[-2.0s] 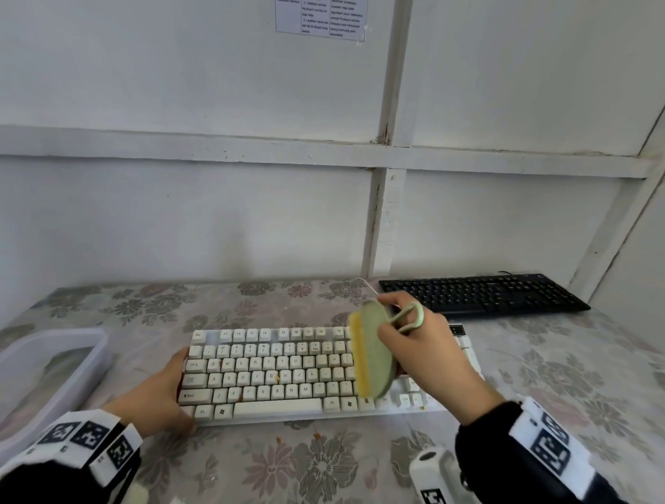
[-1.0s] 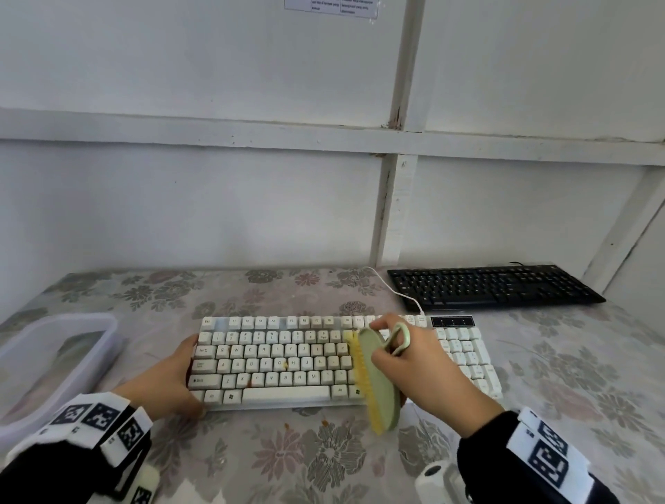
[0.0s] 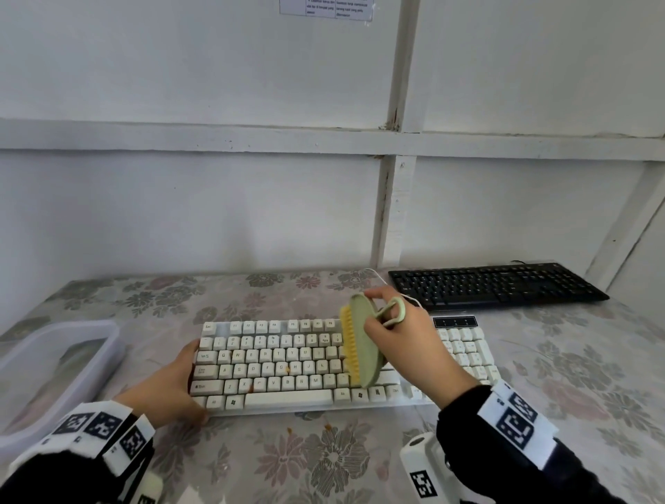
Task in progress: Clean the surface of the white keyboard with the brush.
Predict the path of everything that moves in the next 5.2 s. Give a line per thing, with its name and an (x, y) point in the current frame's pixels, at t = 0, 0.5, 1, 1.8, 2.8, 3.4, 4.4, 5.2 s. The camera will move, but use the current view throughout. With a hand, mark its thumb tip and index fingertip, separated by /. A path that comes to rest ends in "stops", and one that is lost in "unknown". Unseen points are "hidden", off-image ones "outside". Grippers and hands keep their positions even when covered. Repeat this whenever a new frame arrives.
green brush with yellow bristles: (363, 340) (368, 331) (370, 361) (358, 347) (338, 371) (326, 351) (312, 317) (300, 360)
right hand: (370, 318)/(356, 296) (379, 310)/(367, 290) (376, 327)/(364, 312) (366, 317)/(356, 303) (344, 344)/(330, 327) (328, 321)/(321, 312) (321, 292)/(312, 276) (302, 331)/(299, 321)

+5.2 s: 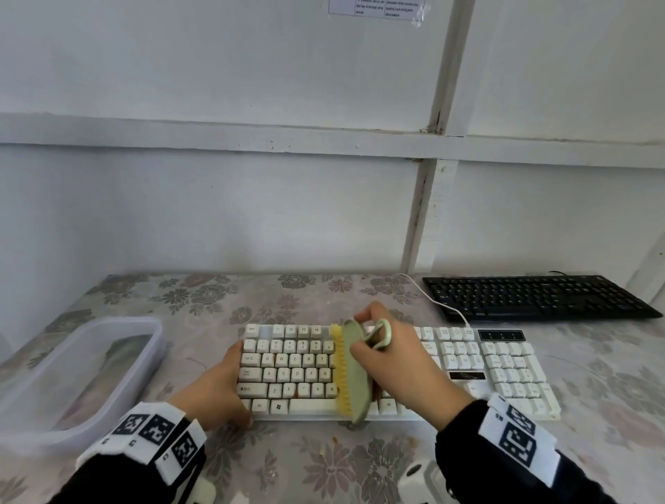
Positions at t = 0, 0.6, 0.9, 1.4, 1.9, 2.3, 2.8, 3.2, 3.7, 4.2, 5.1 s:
green brush with yellow bristles: (353, 370) (359, 377) (368, 387) (347, 402) (337, 389) (339, 357) (328, 334) (334, 410) (322, 400) (328, 407) (312, 360)
right hand: (355, 339)/(352, 329) (362, 345)/(359, 334) (366, 337)/(361, 328) (342, 364)/(338, 352) (335, 352)/(333, 343) (344, 325)/(342, 317) (337, 307)/(330, 294) (327, 358)/(322, 351) (320, 356)/(318, 349) (327, 352)/(324, 345) (318, 327)/(316, 319)

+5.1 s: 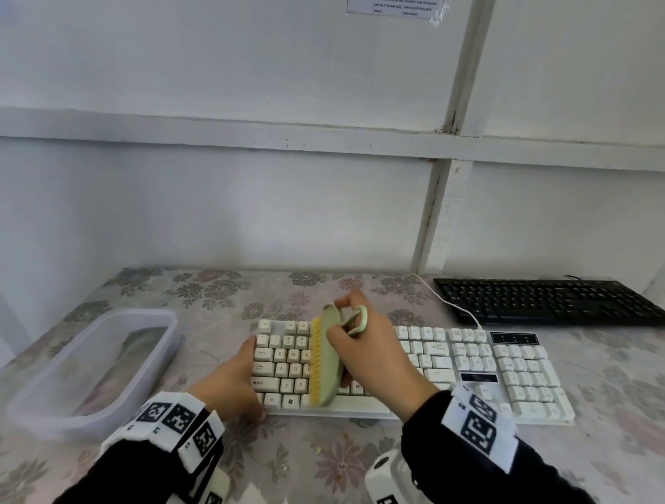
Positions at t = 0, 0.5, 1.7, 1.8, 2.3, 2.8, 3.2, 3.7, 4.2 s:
green brush with yellow bristles: (326, 355) (332, 343) (322, 342) (314, 359) (310, 371) (306, 330) (299, 392) (294, 376) (287, 348)
right hand: (332, 323)/(330, 315) (341, 318)/(337, 306) (329, 314)/(328, 304) (320, 330)/(320, 318) (313, 340)/(312, 326) (313, 306)/(312, 289) (296, 356)/(294, 342) (295, 347)/(294, 336) (290, 318)/(290, 303)

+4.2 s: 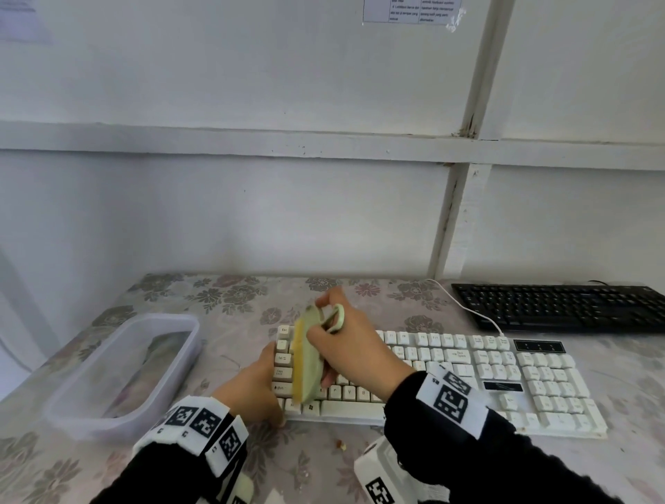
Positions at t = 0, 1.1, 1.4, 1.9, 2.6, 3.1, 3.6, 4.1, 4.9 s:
green brush with yellow bristles: (309, 354) (353, 327) (322, 314) (291, 327) (339, 331) (315, 332) (338, 333) (309, 336) (414, 336)
right hand: (311, 325)/(311, 310) (350, 311)/(353, 304) (322, 295)/(353, 316) (283, 315)/(310, 330) (344, 316)/(347, 321) (312, 314)/(324, 329) (332, 315)/(345, 336) (305, 317)/(320, 334) (414, 318)/(429, 335)

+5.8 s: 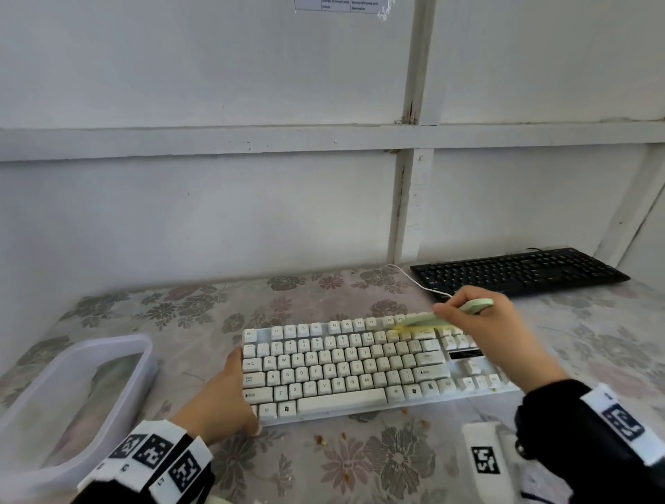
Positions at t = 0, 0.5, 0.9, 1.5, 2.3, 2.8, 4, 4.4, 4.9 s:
green brush with yellow bristles: (429, 320) (467, 313) (505, 309) (289, 338) (302, 342) (319, 336) (401, 328) (450, 327) (455, 328)
right hand: (434, 307)/(446, 320) (472, 299)/(486, 313) (514, 292)/(530, 307) (279, 324)/(294, 337) (299, 318)/(317, 337) (315, 319)/(337, 340) (404, 311)/(418, 329) (454, 308)/(467, 326) (466, 313)/(480, 328)

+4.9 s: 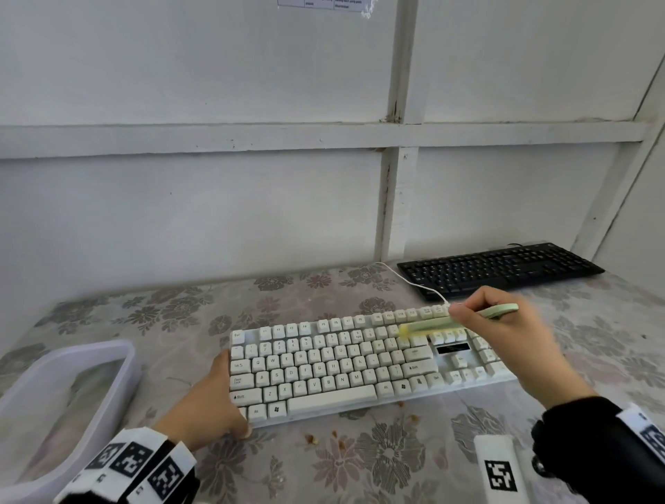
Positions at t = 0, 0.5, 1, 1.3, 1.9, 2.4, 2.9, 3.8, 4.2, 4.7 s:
green brush with yellow bristles: (442, 323) (489, 315) (517, 310) (532, 313) (267, 353) (270, 354) (291, 361) (354, 348) (386, 342) (409, 341)
right hand: (452, 308)/(466, 322) (499, 301)/(513, 315) (522, 296)/(538, 309) (539, 301)/(553, 310) (257, 339)/(284, 351) (264, 332)/(291, 351) (289, 345)/(314, 364) (356, 326)/(376, 349) (385, 322)/(403, 343) (410, 328)/(425, 343)

